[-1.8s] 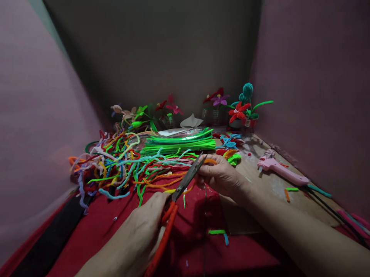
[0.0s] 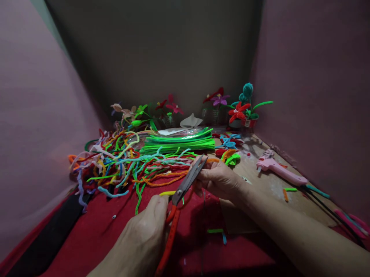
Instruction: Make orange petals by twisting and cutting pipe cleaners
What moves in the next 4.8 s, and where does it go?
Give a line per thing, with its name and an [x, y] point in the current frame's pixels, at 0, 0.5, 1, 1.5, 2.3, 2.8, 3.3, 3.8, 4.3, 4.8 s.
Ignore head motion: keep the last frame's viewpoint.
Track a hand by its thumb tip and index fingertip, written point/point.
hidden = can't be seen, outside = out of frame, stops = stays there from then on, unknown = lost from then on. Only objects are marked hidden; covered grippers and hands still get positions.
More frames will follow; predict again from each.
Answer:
scissors with orange and yellow handles: [177, 198] [165, 183] [172, 185] stops
long orange pipe cleaner: [208, 162] [194, 176] [203, 192] [195, 203] [177, 192] [151, 169] [181, 161] [189, 173] [189, 187] [190, 195]
left hand: [163, 214]/[170, 218] [156, 207]/[163, 194] [162, 195]/[165, 192] [196, 191]/[211, 182] [193, 188]/[201, 192] [174, 167]/[183, 171] [169, 157]/[174, 159] [168, 157]/[171, 155] [166, 156]/[175, 156] [173, 159]/[181, 160]
right hand: [197, 174]/[195, 171] [197, 170]/[194, 167] [203, 154]/[204, 158] [200, 155]/[199, 157] [208, 148]/[210, 148] [198, 154]/[199, 158] [206, 147]/[204, 154] [204, 150]/[202, 153] [195, 160]/[190, 166] [191, 166]/[186, 173]

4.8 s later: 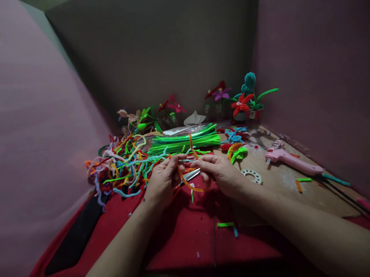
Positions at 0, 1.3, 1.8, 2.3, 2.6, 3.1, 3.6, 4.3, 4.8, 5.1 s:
long orange pipe cleaner: [198, 190] [191, 205] [189, 193] [209, 169] [212, 167] [203, 159] [197, 150] [191, 167] [189, 173] [199, 177]
short green pipe cleaner piece: [225, 224] [225, 224] [225, 224] [221, 215] [215, 200] [207, 180] stops
left hand: [178, 157]/[186, 157] [188, 166]/[189, 170] [170, 164]/[175, 175] [208, 219]/[215, 212] [205, 189]/[212, 190] [204, 174]/[203, 168] [187, 154]/[193, 157] [176, 153]/[181, 154] [171, 151]/[174, 154] [196, 160]/[199, 161]
right hand: [196, 162]/[192, 169] [190, 175]/[196, 188] [197, 160]/[198, 169] [208, 147]/[205, 149] [210, 144]/[208, 147] [213, 140]/[211, 140] [206, 148]/[205, 153] [203, 152]/[201, 155] [203, 155]/[201, 157] [201, 154]/[199, 160]

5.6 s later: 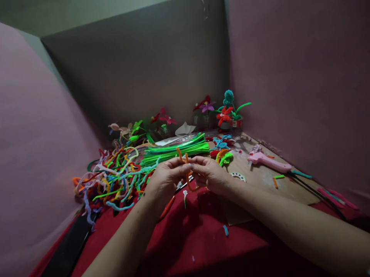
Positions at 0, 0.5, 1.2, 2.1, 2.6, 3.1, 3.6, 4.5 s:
long orange pipe cleaner: [190, 182] [183, 162] [168, 165] [178, 152] [185, 154] [186, 156] [185, 157] [183, 155]
left hand: [192, 166]/[193, 162] [180, 149]/[176, 151] [160, 156]/[159, 163] [177, 142]/[174, 146] [193, 159]/[195, 166] [194, 165]/[195, 173] [194, 164]/[195, 170] [192, 162]/[188, 167]
right hand: [190, 164]/[191, 168] [188, 171]/[186, 168] [184, 175]/[179, 173] [187, 163]/[191, 174] [191, 163]/[193, 175] [192, 167]/[192, 178] [194, 161]/[193, 176] [195, 171]/[193, 172]

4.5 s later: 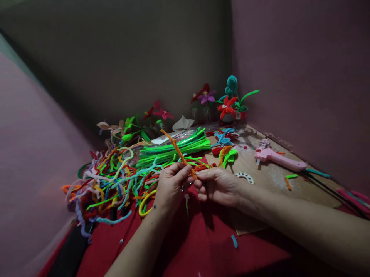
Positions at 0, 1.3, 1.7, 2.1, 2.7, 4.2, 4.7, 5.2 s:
long orange pipe cleaner: [182, 158] [187, 161] [185, 160] [186, 161] [182, 164] [179, 165] stops
left hand: [193, 166]/[189, 171] [194, 172]/[191, 176] [193, 171]/[191, 172] [194, 171]/[189, 175] [189, 168]/[185, 173] [195, 172]/[194, 179] [193, 173]/[192, 179] [187, 167]/[185, 171]
right hand: [197, 176]/[195, 177] [192, 187]/[192, 190] [193, 187]/[191, 189] [192, 184]/[195, 188] [194, 178]/[191, 185] [194, 183]/[193, 183] [194, 183]/[195, 188] [192, 183]/[194, 189]

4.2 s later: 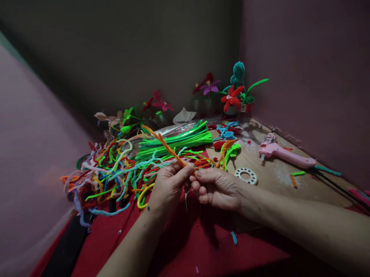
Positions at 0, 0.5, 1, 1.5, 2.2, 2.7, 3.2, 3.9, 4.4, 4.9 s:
long orange pipe cleaner: [177, 158] [175, 156] [177, 157] [179, 160] [199, 155] [199, 156] [196, 160] [190, 166] [188, 169] [189, 178]
left hand: [195, 166]/[193, 174] [192, 167]/[192, 173] [186, 161]/[184, 165] [190, 161]/[183, 166] [204, 174]/[201, 182] [204, 179]/[199, 186] [193, 165]/[192, 161] [193, 174]/[198, 173] [197, 182]/[194, 191] [188, 175]/[186, 174]
right hand: [194, 177]/[192, 178] [193, 177]/[194, 183] [191, 178]/[193, 184] [190, 179]/[200, 186] [198, 163]/[203, 165] [197, 165]/[203, 167] [194, 170]/[201, 171] [197, 179]/[203, 179] [198, 187]/[201, 189] [197, 179]/[197, 184]

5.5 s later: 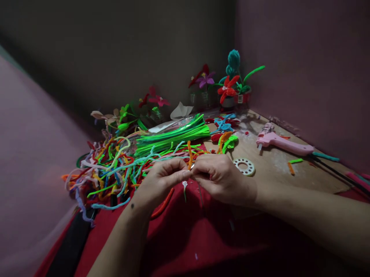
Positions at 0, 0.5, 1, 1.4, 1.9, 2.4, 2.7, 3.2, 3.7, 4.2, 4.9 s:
long orange pipe cleaner: [190, 162] [190, 158] [190, 163] [186, 170] [189, 170] [189, 172] [189, 171] [194, 192] [195, 191] [200, 187] [202, 187]
left hand: [192, 174]/[189, 178] [189, 167]/[188, 167] [184, 174]/[184, 182] [184, 169]/[179, 179] [186, 167]/[188, 167] [188, 168]/[187, 171] [187, 165]/[188, 167] [189, 166]/[186, 170] [188, 165]/[186, 167] [189, 164]/[188, 164] [190, 164]/[185, 174]
right hand: [195, 175]/[197, 185] [194, 168]/[193, 173] [196, 171]/[192, 175] [190, 172]/[197, 183] [189, 174]/[199, 179] [190, 178]/[195, 182] [192, 179]/[195, 180] [192, 177]/[196, 179] [191, 179]/[194, 183] [189, 178]/[193, 184] [189, 182]/[196, 189]

